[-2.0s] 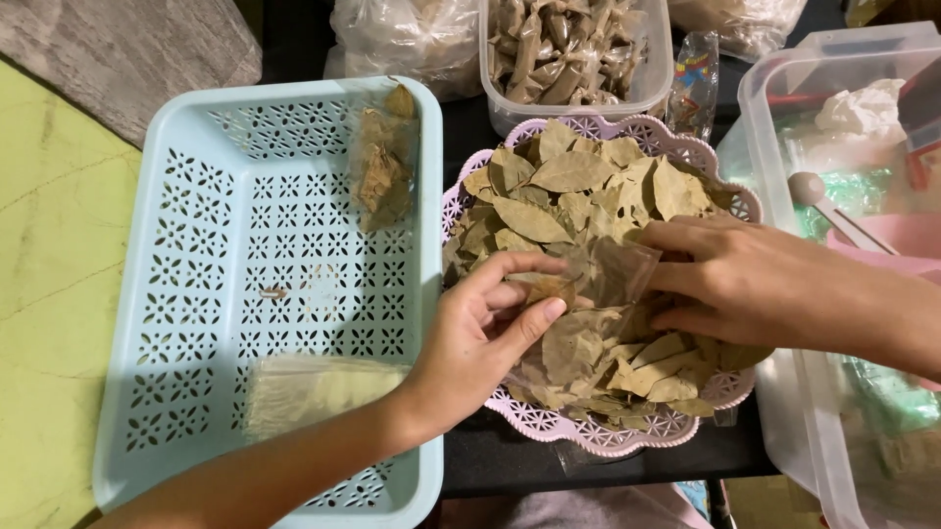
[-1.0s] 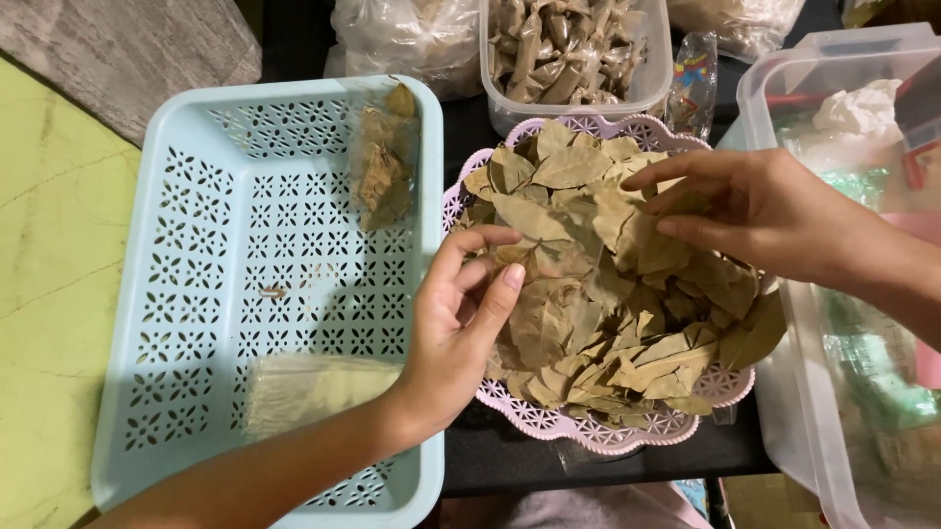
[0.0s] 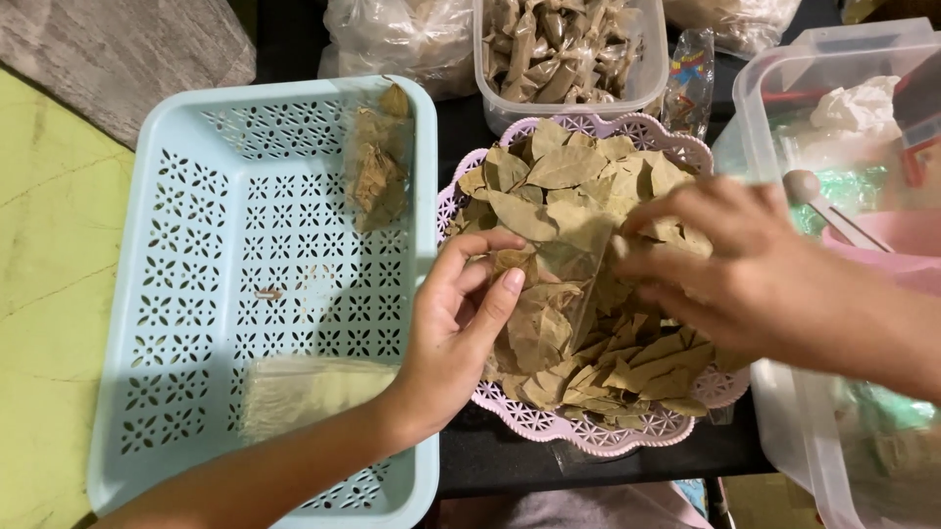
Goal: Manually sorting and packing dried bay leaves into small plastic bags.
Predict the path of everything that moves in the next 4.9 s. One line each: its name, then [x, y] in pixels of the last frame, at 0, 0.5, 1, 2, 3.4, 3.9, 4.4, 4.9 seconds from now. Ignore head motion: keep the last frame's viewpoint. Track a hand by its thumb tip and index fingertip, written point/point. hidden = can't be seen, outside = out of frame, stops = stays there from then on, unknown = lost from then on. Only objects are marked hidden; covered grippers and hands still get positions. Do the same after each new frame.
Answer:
small clear bag of bay leaves: [550, 294] [545, 300] [544, 295] [552, 295] [579, 321] [588, 335] stops
small dried bay leaf: hidden hidden hidden hidden [669, 217] [655, 250] stops
left hand: [519, 278]/[520, 243] [512, 279]/[517, 243] [508, 276]/[513, 243] [514, 281]/[518, 246] [557, 316]/[558, 283] [572, 335]/[567, 294] stops
right hand: [645, 298]/[622, 268] [610, 366]/[614, 344] [663, 222]/[633, 180] [646, 247]/[640, 222] [681, 239]/[689, 225] [679, 268]/[683, 233] [682, 257]/[683, 232] [684, 268]/[685, 239]

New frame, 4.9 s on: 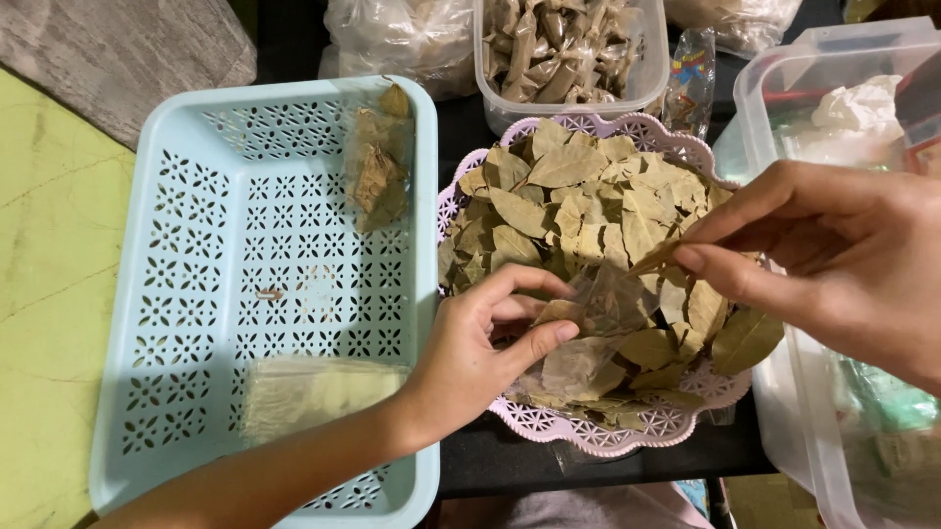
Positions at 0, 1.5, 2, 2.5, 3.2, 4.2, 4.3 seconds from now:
small clear bag of bay leaves: [588, 334] [550, 305] [554, 309] [535, 306] [563, 305] [574, 328] [577, 331]
left hand: [572, 333]/[569, 293] [520, 286]/[527, 253] [527, 286]/[534, 254] [503, 275]/[511, 246] [539, 297]/[548, 270] [561, 319]/[561, 289] [563, 321]/[562, 291]
right hand: [684, 268]/[685, 239] [616, 376]/[567, 376] [620, 408]/[633, 380] [652, 302]/[652, 293] [625, 287]/[603, 216] [677, 231]/[677, 194] [691, 215]/[680, 190]

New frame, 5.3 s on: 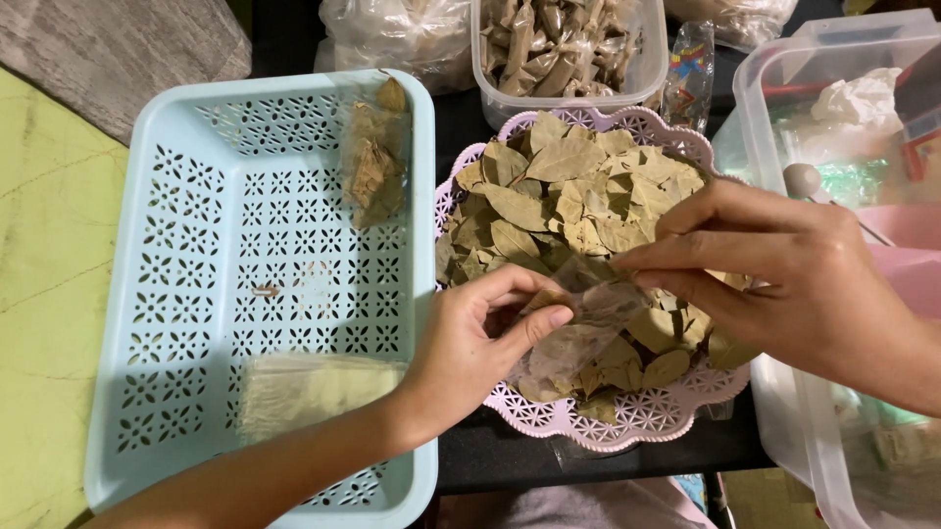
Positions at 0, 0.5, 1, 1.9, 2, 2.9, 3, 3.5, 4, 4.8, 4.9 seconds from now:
small dried bay leaf: [615, 279] [597, 291] hidden hidden hidden hidden hidden hidden hidden hidden hidden
broad pale bay leaf: hidden hidden hidden hidden hidden [615, 211] [646, 203] [633, 202] [603, 257] stops
left hand: [563, 323]/[564, 303] [560, 320]/[563, 300] [561, 323]/[565, 298] [560, 318]/[563, 294] [560, 320]/[564, 295] [573, 344]/[581, 321] [574, 344]/[581, 321] [569, 338]/[577, 315] [569, 338]/[576, 316] [567, 330]/[570, 304] [565, 329]/[569, 303]
right hand: [648, 280]/[622, 257] [645, 282]/[612, 256] [644, 282]/[624, 267] [631, 257]/[611, 213] [635, 248]/[614, 204] [662, 200]/[655, 190] [680, 200]/[675, 181] [666, 204]/[655, 182] [685, 216]/[671, 199] [671, 246]/[650, 222] [666, 248]/[651, 224]

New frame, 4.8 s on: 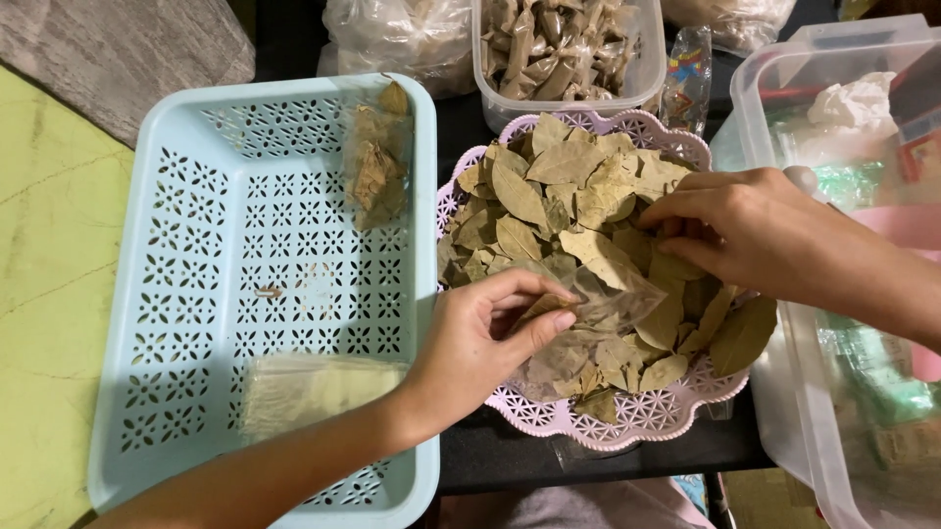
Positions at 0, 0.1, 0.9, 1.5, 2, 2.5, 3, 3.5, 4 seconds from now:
small clear bag of bay leaves: [582, 328] [582, 328] [581, 325] [578, 325] [574, 329] [571, 326] [582, 326] [575, 347] [369, 205]
small oval bay leaf: hidden hidden [651, 222] [637, 233] [607, 269] [604, 292] hidden hidden hidden
left hand: [566, 328]/[569, 303] [565, 327]/[568, 302] [562, 324]/[567, 301] [562, 320]/[564, 293] [562, 319]/[565, 297] [558, 316]/[561, 292] [565, 325]/[563, 290] [553, 320]/[558, 301] [343, 156]/[344, 148]
right hand: [669, 246]/[648, 222] [664, 248]/[648, 225] [674, 235]/[655, 195] [665, 240]/[678, 210] [642, 271]/[642, 251] [633, 284]/[621, 263] [633, 265]/[623, 253] [655, 246]/[618, 221] [649, 309]/[619, 290]

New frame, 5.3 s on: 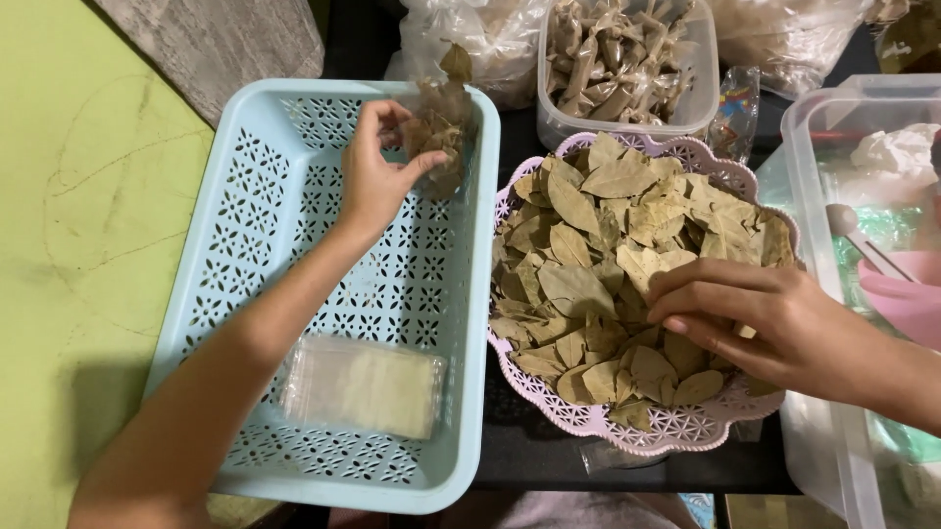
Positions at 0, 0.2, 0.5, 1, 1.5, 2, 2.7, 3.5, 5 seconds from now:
small clear bag of bay leaves: [434, 147] [437, 142] [441, 150] [439, 153] hidden hidden [421, 249] stops
small empty clear plastic bag: hidden hidden hidden hidden hidden hidden hidden [388, 391] [629, 339]
left hand: [449, 152]/[407, 118] [449, 179]/[392, 94] [441, 188]/[403, 114] [446, 191]/[395, 118] [471, 165]/[469, 154] [464, 165]/[469, 149] [437, 158]/[448, 141] [467, 162]/[501, 192] [645, 349]/[642, 325]
right hand: [673, 332]/[649, 319] [675, 332]/[648, 319] [675, 334]/[650, 318] [674, 333]/[649, 314] [596, 254]/[570, 253] [453, 326]/[455, 335] [435, 383]/[375, 410] [416, 357]/[416, 351] [673, 339]/[651, 296]

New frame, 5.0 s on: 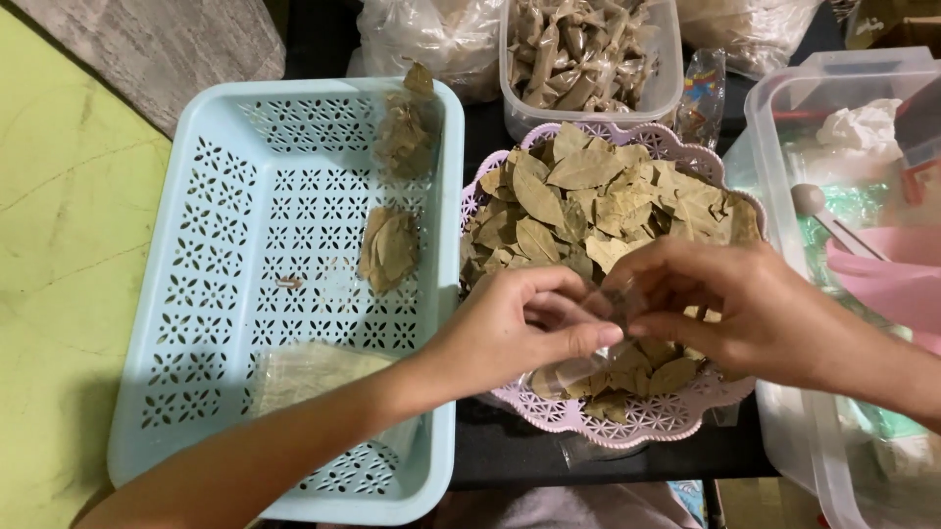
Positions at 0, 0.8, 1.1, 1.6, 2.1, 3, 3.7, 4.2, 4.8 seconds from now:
small empty clear plastic bag: [595, 335] [600, 332] [600, 330] [592, 327] [589, 321] [587, 313] [583, 323] [589, 315] [587, 315]
long dried bay leaf: hidden hidden [659, 243] [686, 264] [699, 239] [687, 239] [654, 266] [688, 235] [691, 231]
left hand: [608, 346]/[607, 320] [602, 333]/[590, 316] [600, 331]/[588, 317] [601, 326]/[587, 313] [596, 323]/[580, 310] [592, 319]/[588, 304] [595, 325]/[590, 307] [597, 320]/[592, 302] [592, 322]/[589, 300]
right hand: [641, 333]/[616, 290] [667, 273]/[640, 245] [696, 232]/[673, 205] [724, 258]/[713, 231] [748, 216]/[771, 178] [729, 215]/[753, 176] [705, 265]/[725, 216] [731, 224]/[767, 164] [734, 216]/[767, 158]

